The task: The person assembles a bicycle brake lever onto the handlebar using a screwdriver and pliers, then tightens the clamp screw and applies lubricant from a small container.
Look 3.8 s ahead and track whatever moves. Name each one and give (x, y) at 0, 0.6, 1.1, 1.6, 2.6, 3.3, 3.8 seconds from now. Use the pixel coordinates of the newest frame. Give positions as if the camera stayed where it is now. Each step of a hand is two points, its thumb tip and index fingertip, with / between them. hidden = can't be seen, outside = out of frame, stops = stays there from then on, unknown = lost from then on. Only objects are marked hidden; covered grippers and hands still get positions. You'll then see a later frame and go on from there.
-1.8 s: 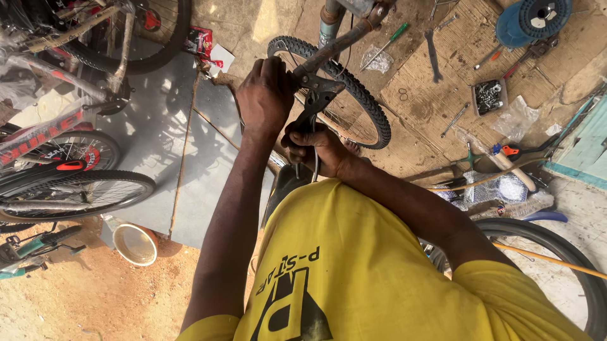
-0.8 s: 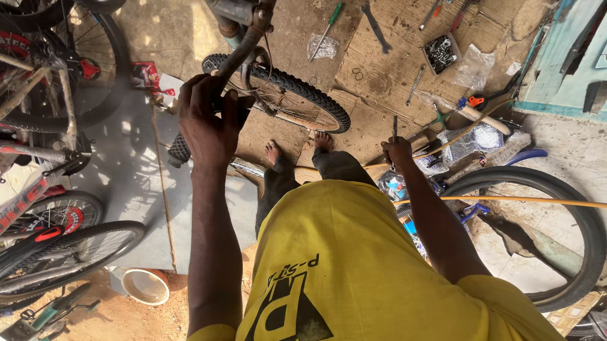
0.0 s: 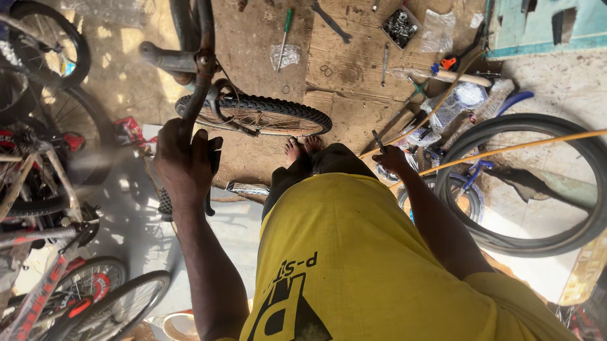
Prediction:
dark bicycle with rusty handlebar: (190, 71) (244, 12) (244, 26) (242, 10) outside outside (195, 132)
black brake caliper: (379, 147) (421, 123) (441, 66) (443, 68) (433, 52) (434, 19) outside
left hand: (202, 132)/(188, 124) (286, 30)/(273, 15) outside outside (327, 50)/(296, 66) (306, 39)/(291, 33) outside
right hand: (368, 155)/(380, 155) (410, 128)/(415, 129) (434, 75)/(441, 76) (436, 79)/(442, 80) (427, 58)/(431, 61) (426, 21)/(429, 21) outside

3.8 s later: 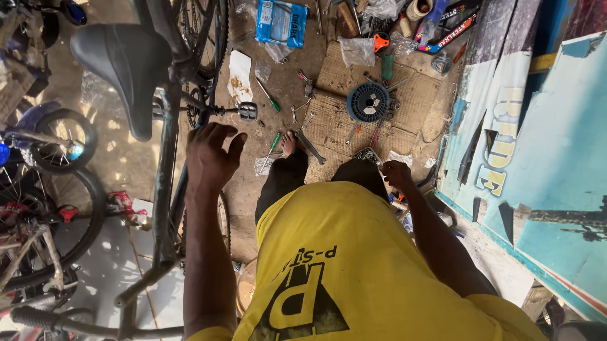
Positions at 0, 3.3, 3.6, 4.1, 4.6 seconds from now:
black brake caliper: (379, 167) (354, 15) (340, 31) (363, 9) (356, 16)
left hand: (243, 138)/(235, 135) (355, 16)/(353, 20) (344, 32)/(341, 36) (370, 14)/(364, 19) (361, 23)/(359, 23)

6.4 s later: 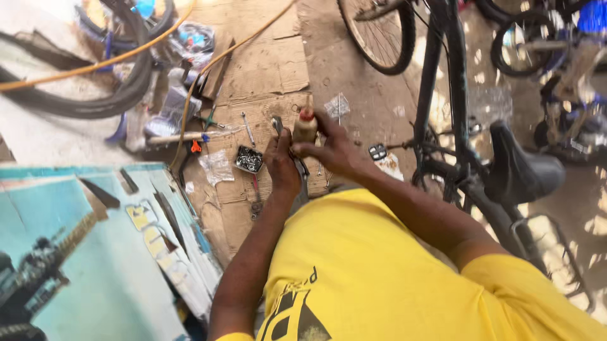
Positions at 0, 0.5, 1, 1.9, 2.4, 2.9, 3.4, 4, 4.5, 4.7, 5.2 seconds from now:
dark bicycle with rusty handlebar: (448, 57) (448, 57) (448, 57) (448, 57) (448, 57) (538, 204) (477, 209) (453, 204) (504, 208) (487, 205) (473, 184)
black brake caliper: (287, 144) (392, 132) (555, 74) outside outside outside outside outside outside outside outside
small oil bottle with red cap: (304, 130) (593, 173) outside outside outside outside (547, 233) (496, 222) (458, 230) (452, 230) (515, 160)
left hand: (280, 129)/(289, 133) (399, 119)/(397, 123) (575, 62)/(566, 66) outside outside outside outside outside outside outside outside
right hand: (297, 144)/(304, 103) (571, 174)/(605, 172) outside outside outside outside (551, 225)/(547, 241) (502, 222)/(485, 219) (459, 230)/(450, 231) (453, 237)/(444, 237) (521, 159)/(515, 160)

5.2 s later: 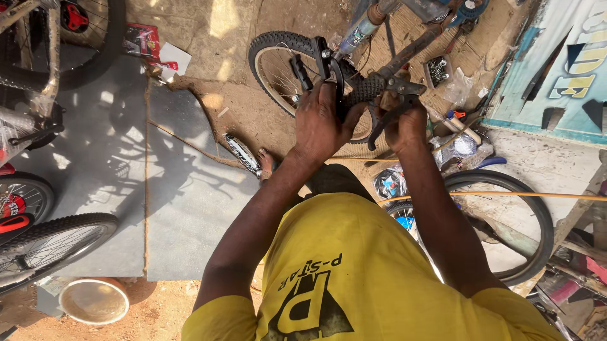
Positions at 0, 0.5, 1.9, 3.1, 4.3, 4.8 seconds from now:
dark bicycle with rusty handlebar: (375, 17) outside (380, 59) (388, 44) (382, 30) (378, 32)
black brake caliper: (321, 71) (348, 53) hidden hidden (308, 17) (309, 22)
small oil bottle with red cap: (396, 90) hidden (407, 39) hidden (391, 23) (392, 22)
left hand: (363, 105)/(335, 93) (395, 94)/(366, 80) (333, 19)/(312, 37) (343, 16)/(305, 42) (336, 20)/(304, 44) (339, 24)/(306, 42)
right hand: (393, 93)/(393, 88) (444, 77)/(432, 75) (411, 26)/(407, 32) (388, 22)/(386, 18) (388, 27)/(389, 17) (388, 26)/(391, 13)

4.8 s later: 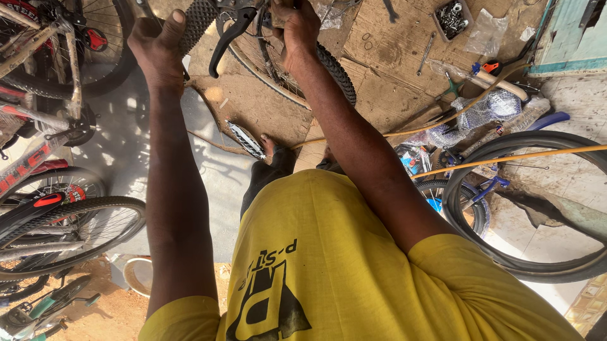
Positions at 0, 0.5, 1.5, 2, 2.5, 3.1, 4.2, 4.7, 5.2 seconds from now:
dark bicycle with rusty handlebar: (261, 19) (264, 7) outside outside outside outside outside outside outside
black brake caliper: (152, 19) (154, 17) (150, 16) (144, 17) outside outside (70, 11) hidden hidden
small oil bottle with red cap: (283, 8) (281, 7) (294, 0) outside (355, 16) (381, 30) (386, 142) (402, 134) (394, 171)
left hand: (179, 17)/(165, 39) (182, 14)/(166, 39) (182, 16)/(166, 43) (176, 16)/(166, 42) outside outside (101, 18)/(80, 10) (86, 44)/(75, 42) (67, 51)/(70, 58)
right hand: (277, 12)/outside (277, 7)/outside (287, 9)/outside outside (341, 19)/outside (349, 25)/outside (386, 146)/(395, 128) (418, 143)/(429, 132) (408, 170)/(417, 166)

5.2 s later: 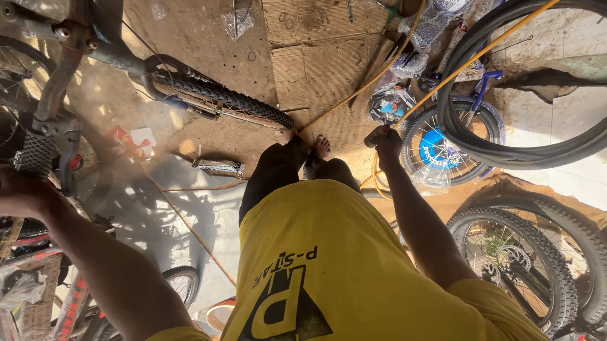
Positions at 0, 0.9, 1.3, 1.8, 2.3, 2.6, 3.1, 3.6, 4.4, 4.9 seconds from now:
dark bicycle with rusty handlebar: (100, 47) (133, 3) (146, 9) (156, 19) outside outside outside outside outside outside
black brake caliper: hidden (12, 61) (65, 25) (108, 38) (118, 0) outside outside outside hidden hidden
small oil bottle with red cap: (377, 135) (386, 62) (398, 21) outside stops
left hand: outside (43, 62)/(29, 66) (71, 31)/(66, 39) (110, 42)/(112, 48) outside/(122, 11) outside outside outside outside outside
right hand: (370, 135)/(378, 127) (373, 54)/(383, 40) outside outside outside outside outside outside outside outside

